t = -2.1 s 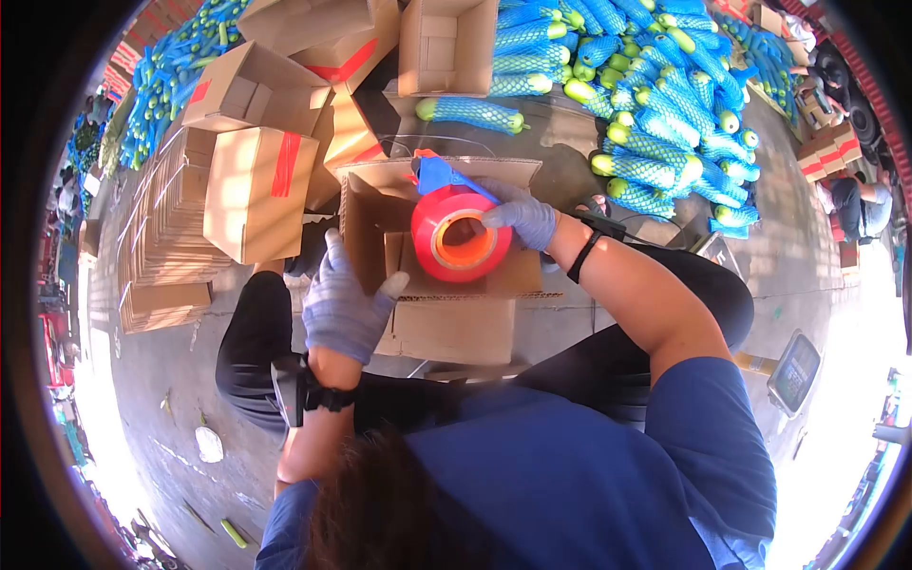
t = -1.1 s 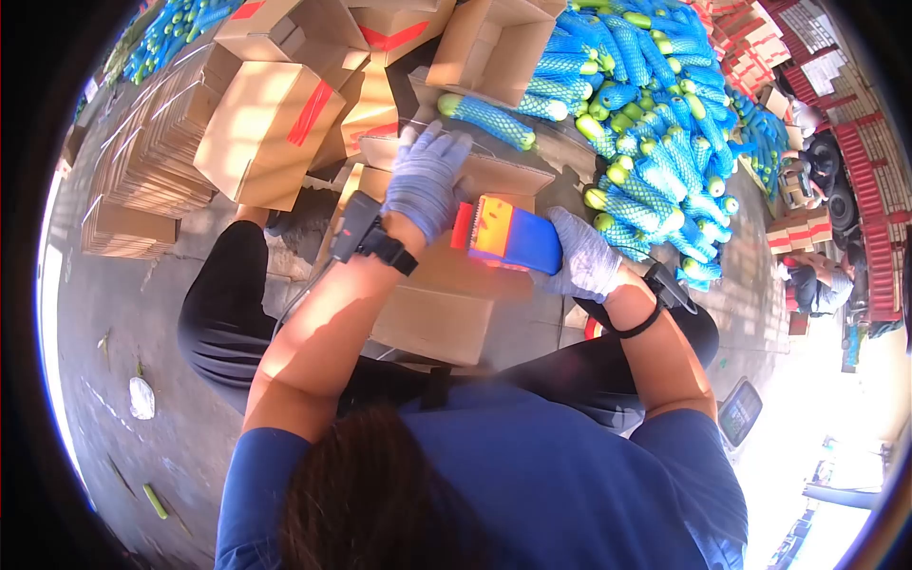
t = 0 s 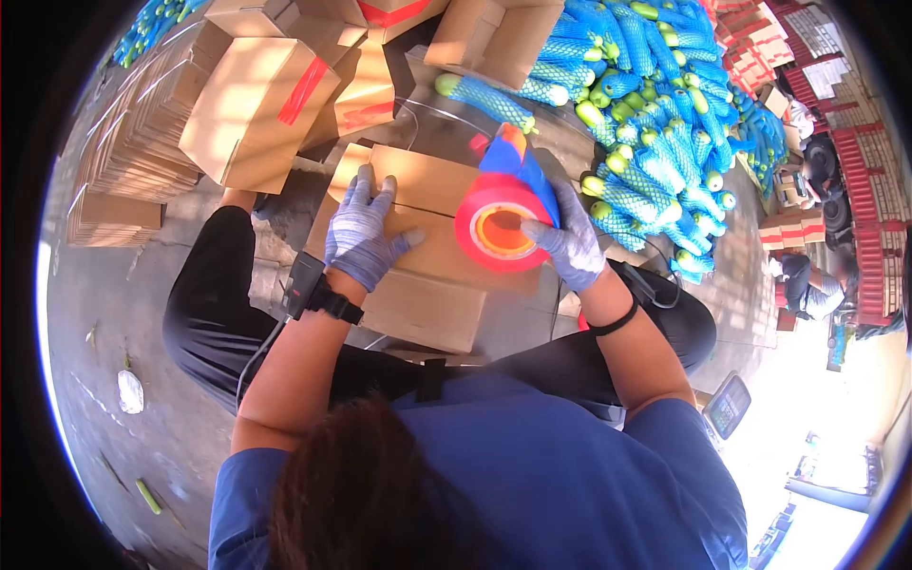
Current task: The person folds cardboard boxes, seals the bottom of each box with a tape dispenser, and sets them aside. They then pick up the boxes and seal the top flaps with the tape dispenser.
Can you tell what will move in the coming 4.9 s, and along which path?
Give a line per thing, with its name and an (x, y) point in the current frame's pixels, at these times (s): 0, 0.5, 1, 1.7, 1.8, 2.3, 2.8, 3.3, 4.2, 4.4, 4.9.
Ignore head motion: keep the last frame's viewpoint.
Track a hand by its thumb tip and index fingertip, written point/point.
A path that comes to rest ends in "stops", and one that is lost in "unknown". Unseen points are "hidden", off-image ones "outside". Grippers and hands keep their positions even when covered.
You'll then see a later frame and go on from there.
blue and orange tape dispenser with red tape: (504, 207) (474, 206) (449, 214) (452, 199) (457, 200) (621, 266) (565, 262) (549, 252) (753, 125) (639, 154) (501, 208)
brown cardboard box: (435, 221) (422, 234) (422, 234) (436, 228) (433, 231) (467, 232) (454, 227) (432, 219) outside (650, 6) (629, 95)
brown cardboard box: (420, 313) (420, 313) (420, 313) (420, 313) (420, 313) (420, 313) (420, 313) (420, 313) (420, 313) (420, 313) (408, 252)
left hand: (412, 238)/(389, 179) (407, 191)/(402, 184) (334, 167)/(342, 177) (349, 179)/(327, 152) (352, 172)/(345, 128) (442, 228)/(436, 178) (476, 260)/(482, 203) (494, 301)/(524, 259) (495, 68)/(488, 44) (381, 142)/(368, 130) (323, 217)/(322, 213)
right hand: (525, 232)/(532, 182) (499, 251)/(492, 187) (483, 271)/(459, 207) (486, 229)/(461, 197) (488, 230)/(463, 197) (654, 298)/(623, 265) (556, 273)/(537, 251) (540, 242)/(542, 233) (764, 156)/(755, 136) (652, 169)/(637, 152) (514, 209)/(511, 212)

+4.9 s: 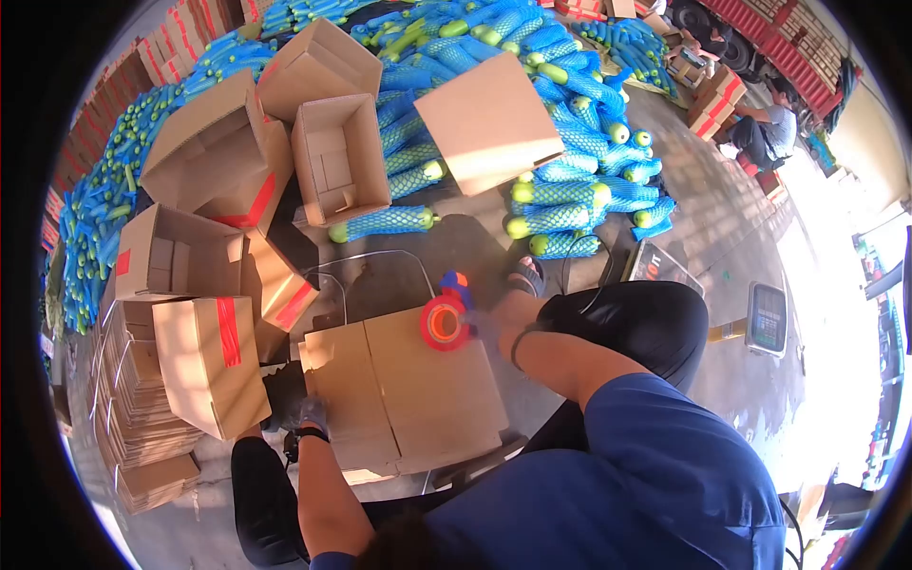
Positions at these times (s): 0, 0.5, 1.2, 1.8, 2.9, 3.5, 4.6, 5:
blue and orange tape dispenser with red tape: (447, 316) (410, 371) (440, 428) (458, 429) (426, 510) (421, 396) (437, 368) (437, 393)
brown cardboard box: (489, 124) (446, 213) stops
brown cardboard box: (403, 392) (371, 334) (408, 386) (400, 394) (404, 412) (399, 430) (378, 413) (387, 407)
left hand: (321, 401)/(318, 397) (295, 382)/(292, 367) (311, 437)/(309, 426) (313, 425)/(317, 405) (350, 351)/(339, 349) (331, 351)/(319, 336) (355, 384)/(332, 371) (378, 358)/(365, 322)
right hand: (457, 312)/(459, 312) (461, 375)/(431, 342) (488, 415)/(461, 395) (502, 423)/(485, 400) (471, 492)/(431, 470) (451, 387)/(386, 355) (481, 400)/(448, 338) (477, 410)/(453, 371)

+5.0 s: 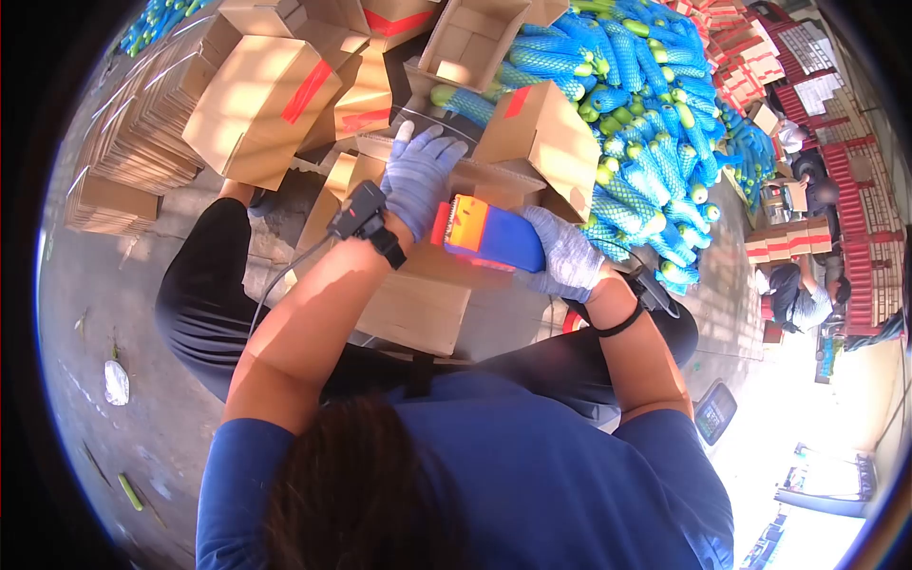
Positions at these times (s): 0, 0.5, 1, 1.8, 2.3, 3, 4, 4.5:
blue and orange tape dispenser with red tape: (490, 235) (498, 202) (483, 201) (478, 205) (454, 205) (437, 201) (543, 260) (516, 260)
brown cardboard box: (445, 214) (431, 221) (420, 222) (407, 229) (407, 229) (419, 214) (537, 229) (456, 209)
left hand: (441, 187)/(457, 151) (436, 228)/(441, 207) (435, 225)/(443, 201) (422, 167)/(440, 190) (324, 158)/(330, 169) (327, 166)/(321, 147) (456, 234)/(456, 178) (510, 240)/(524, 198)
right hand: (514, 271)/(518, 227) (518, 245)/(513, 191) (523, 204)/(511, 162) (505, 248)/(491, 195) (482, 251)/(461, 198) (465, 225)/(442, 198) (528, 254)/(516, 231) (516, 263)/(520, 241)

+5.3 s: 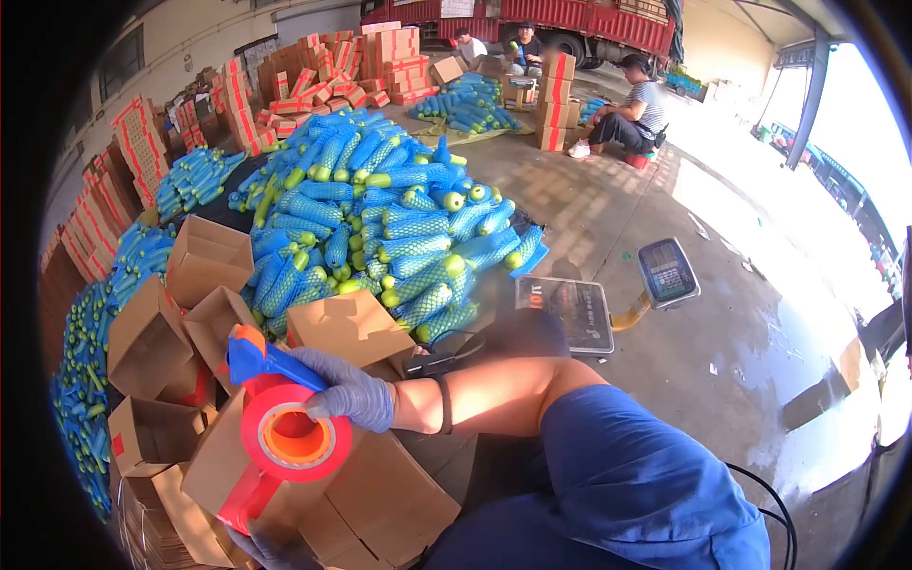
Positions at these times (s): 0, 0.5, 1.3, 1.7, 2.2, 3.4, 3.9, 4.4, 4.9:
blue and orange tape dispenser with red tape: (289, 410) (343, 404) (333, 450) (329, 471) (345, 498) outside (328, 466) (315, 482) (305, 452)
brown cardboard box: (256, 470) (276, 261) (305, 263) stops
brown cardboard box: (378, 506) (362, 505) (340, 500) (294, 502) (315, 486) (319, 486) (327, 500) stops
left hand: (250, 520)/(223, 500) (300, 516)/(297, 517) (307, 555)/(308, 554) (272, 535)/(270, 523) (283, 527)/(276, 522) (278, 456)/(272, 458) (280, 472)/(272, 470) (265, 488)/(254, 481) (317, 505)/(321, 519)
right hand: (306, 408)/(272, 361) (349, 391)/(341, 396) (348, 456)/(339, 436) (353, 470)/(325, 448) (371, 486)/(337, 472) (388, 563)/(352, 546) (334, 456)/(323, 455) (325, 476)/(300, 472) (322, 458)/(297, 437)

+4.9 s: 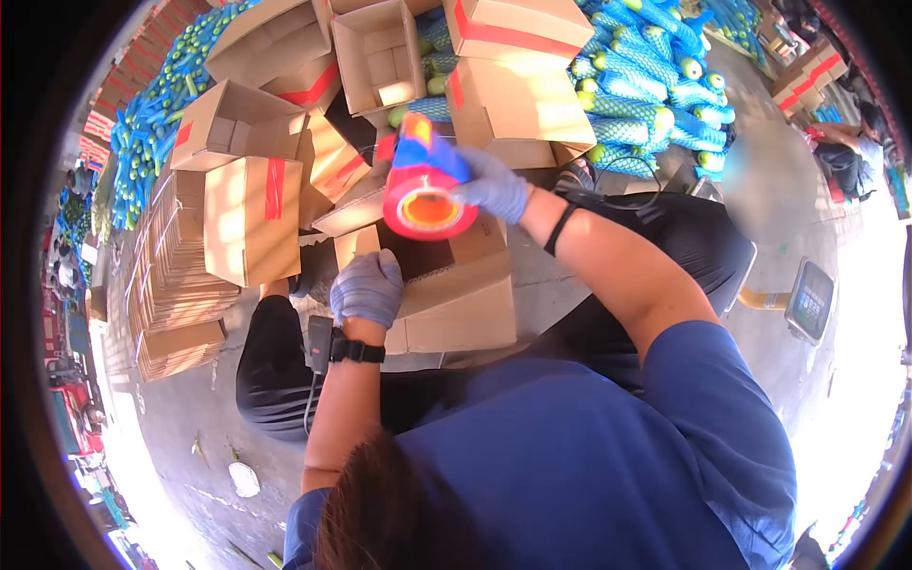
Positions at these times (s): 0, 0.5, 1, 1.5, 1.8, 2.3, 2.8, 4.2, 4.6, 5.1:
blue and orange tape dispenser with red tape: (426, 185) (459, 249) (462, 243) (486, 199) (476, 197) (432, 216) (424, 229) (434, 231) (604, 224) (562, 236)
brown cardboard box: (413, 256) (436, 229) (425, 259) (424, 251) (432, 243) (421, 248) (400, 257) (425, 249) (446, 239) (439, 246)
left hand: (392, 254)/(383, 271) (380, 222)/(376, 203) (395, 253)/(390, 221) (358, 236)/(345, 223) (369, 221)/(352, 204) (374, 222)/(347, 203) (380, 220)/(394, 223) (360, 225)/(354, 179) (429, 235)/(416, 193) (526, 266)/(526, 215)
right hand: (447, 202)/(424, 165) (500, 275)/(485, 232) (508, 276)/(491, 228) (500, 208)/(483, 178) (497, 198)/(484, 175) (471, 240)/(429, 191) (459, 259)/(422, 211) (474, 246)/(444, 227) (642, 240)/(605, 227) (557, 237)/(549, 231)

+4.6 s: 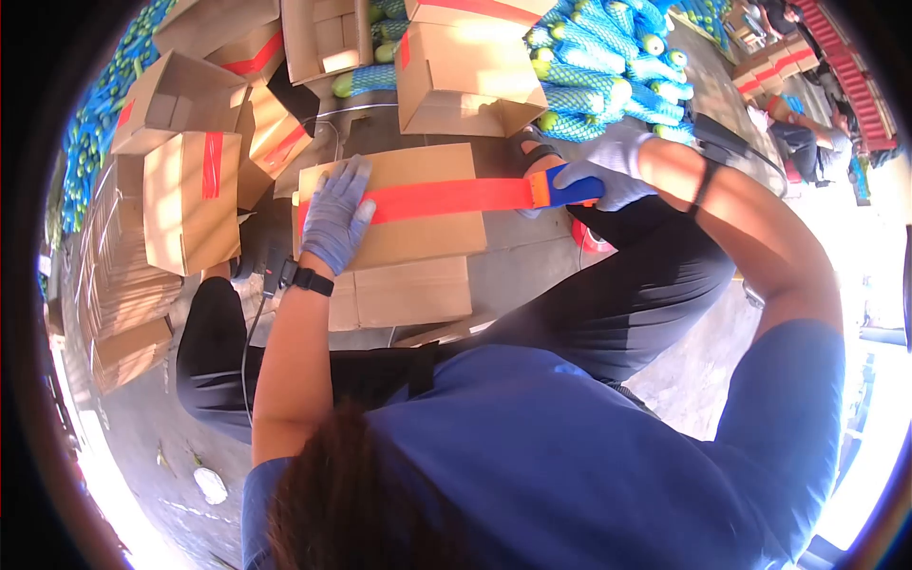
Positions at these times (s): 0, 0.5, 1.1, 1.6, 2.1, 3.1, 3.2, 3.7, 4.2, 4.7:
blue and orange tape dispenser with red tape: (563, 188) (515, 203) (509, 122) (486, 48) (485, 69) (389, 178) (379, 213) (387, 279) (404, 315) (375, 296)
brown cardboard box: (392, 207) (384, 215) (379, 205) (307, 78) outside outside stops
brown cardboard box: (402, 295) (402, 295) (402, 295) (402, 295) (402, 295) (333, 218) (314, 197) (360, 221) (368, 255) (411, 210)
left hand: (374, 203)/(360, 158) (478, 233)/(478, 180) (336, 212)/(295, 181) (209, 216)/(174, 169) (291, 198)/(289, 193) (267, 247)/(267, 223) (264, 246)/(261, 219) (245, 238)/(259, 239) (293, 284)/(297, 278) (283, 272)/(293, 261)
right hand: (604, 205)/(564, 191) (510, 203)/(501, 198) (514, 113)/(501, 111) (550, 40)/outside (503, 75)/(473, 65) (421, 208)/(400, 166) (428, 210)/(392, 163) (439, 266)/(417, 247) (451, 299)/(422, 279) (420, 294)/(394, 260)

